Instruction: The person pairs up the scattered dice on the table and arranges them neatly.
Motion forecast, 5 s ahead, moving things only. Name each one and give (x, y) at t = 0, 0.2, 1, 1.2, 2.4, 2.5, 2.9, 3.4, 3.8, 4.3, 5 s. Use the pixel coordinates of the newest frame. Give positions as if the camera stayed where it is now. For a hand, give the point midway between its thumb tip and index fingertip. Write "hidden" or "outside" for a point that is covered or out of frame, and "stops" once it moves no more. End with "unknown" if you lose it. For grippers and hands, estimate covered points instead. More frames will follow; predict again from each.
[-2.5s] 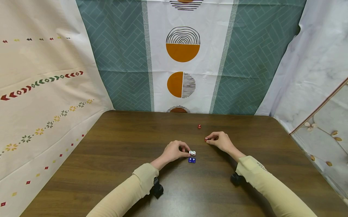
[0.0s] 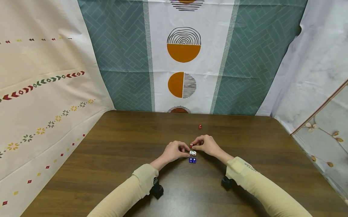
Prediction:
left hand: (189, 154) (189, 154) (188, 153) (187, 151) (189, 147) stops
right hand: (191, 147) (191, 147) (190, 147) (190, 147) (190, 147) (190, 148) (190, 148) (190, 148) (190, 148) (192, 147) (199, 125)

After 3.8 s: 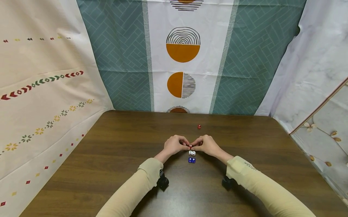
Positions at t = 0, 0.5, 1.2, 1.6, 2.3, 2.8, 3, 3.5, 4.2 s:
red die: (199, 127) (199, 127) (199, 127) (199, 127) (199, 127) (199, 128) (200, 129) (199, 133) (196, 140)
right hand: (189, 148) (192, 147) (199, 125) (198, 125) (198, 127) (198, 130) (198, 131) (198, 134) (195, 142)

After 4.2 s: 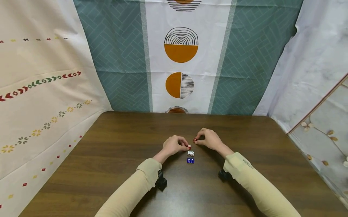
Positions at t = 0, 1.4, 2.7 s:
red die: (195, 140) (192, 147) (192, 147)
right hand: (194, 142) (191, 147) (191, 148)

